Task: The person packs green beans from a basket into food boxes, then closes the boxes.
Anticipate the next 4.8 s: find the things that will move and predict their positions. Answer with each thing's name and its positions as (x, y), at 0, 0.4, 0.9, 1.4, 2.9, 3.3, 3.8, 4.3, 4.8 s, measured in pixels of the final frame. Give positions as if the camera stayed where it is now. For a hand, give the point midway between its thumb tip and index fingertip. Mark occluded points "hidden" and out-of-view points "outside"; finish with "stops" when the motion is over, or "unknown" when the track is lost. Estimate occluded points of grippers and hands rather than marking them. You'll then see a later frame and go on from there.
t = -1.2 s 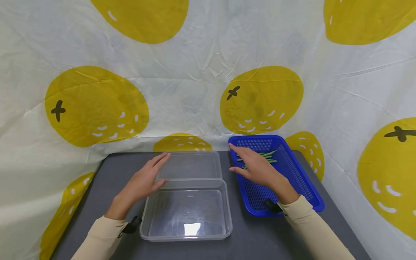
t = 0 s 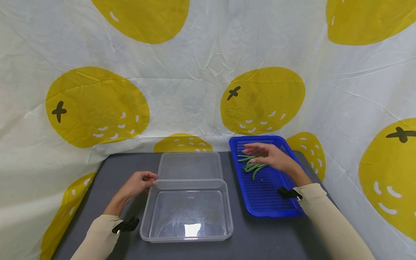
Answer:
green bean: hidden hidden hidden hidden (259, 167) (257, 164) (254, 158) (245, 159) (233, 167)
right hand: (253, 155) (258, 155) (258, 157) (262, 162) (269, 167) (266, 165) (266, 162) (256, 163) (242, 169)

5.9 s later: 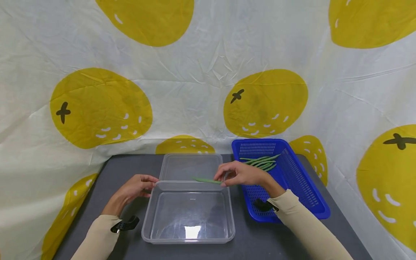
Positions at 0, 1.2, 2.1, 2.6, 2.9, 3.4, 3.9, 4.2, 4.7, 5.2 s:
green bean: (212, 181) (204, 202) stops
right hand: (223, 184) (225, 179) (252, 168) (259, 169) (261, 170) (266, 170) (269, 171) (271, 173) (271, 175) (268, 171)

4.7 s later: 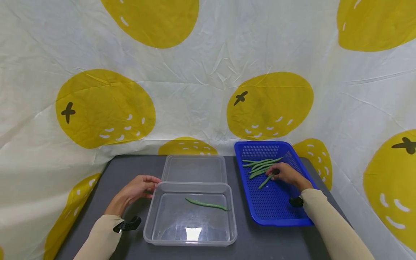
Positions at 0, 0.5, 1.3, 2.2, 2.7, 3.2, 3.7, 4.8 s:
green bean: (270, 177) (266, 173) (264, 165) (253, 162) (240, 166) (230, 170) (222, 175) (207, 191)
right hand: (274, 177) (271, 174) (270, 165) (257, 163) (246, 168) (238, 172) (232, 178) (214, 193)

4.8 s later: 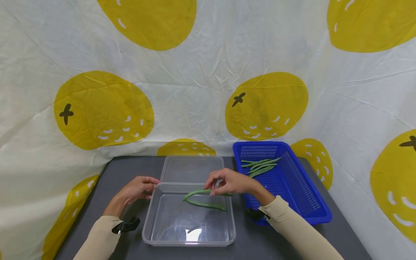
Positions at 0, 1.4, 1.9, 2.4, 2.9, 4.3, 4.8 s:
green bean: (205, 191) (196, 211) stops
green bean: (262, 172) (262, 172) (262, 172) (262, 172) (262, 172) (264, 181) (263, 180)
right hand: (213, 194) (239, 174) (251, 166) (259, 165) (265, 171) (271, 180) (269, 181)

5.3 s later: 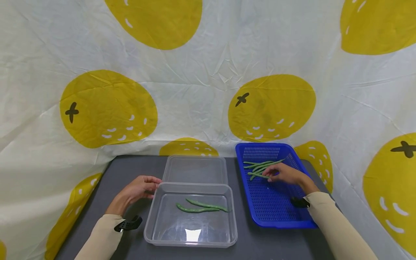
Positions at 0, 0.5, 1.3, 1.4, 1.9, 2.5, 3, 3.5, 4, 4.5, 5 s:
green bean: (264, 177) (260, 172) (239, 177) (235, 179) (218, 188) (206, 214) stops
right hand: (270, 179) (268, 174) (247, 181) (244, 183) (227, 194) (224, 188) (242, 176) (256, 174) (263, 171) (267, 170) (268, 173)

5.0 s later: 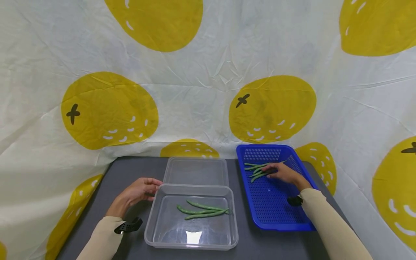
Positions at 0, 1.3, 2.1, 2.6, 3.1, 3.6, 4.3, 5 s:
green bean: (263, 174) (263, 173) (261, 172) (252, 171) (242, 175) (228, 181) (210, 195) (203, 222)
right hand: (270, 174) (271, 175) (269, 174) (260, 174) (249, 177) (237, 184) (218, 197) (237, 176)

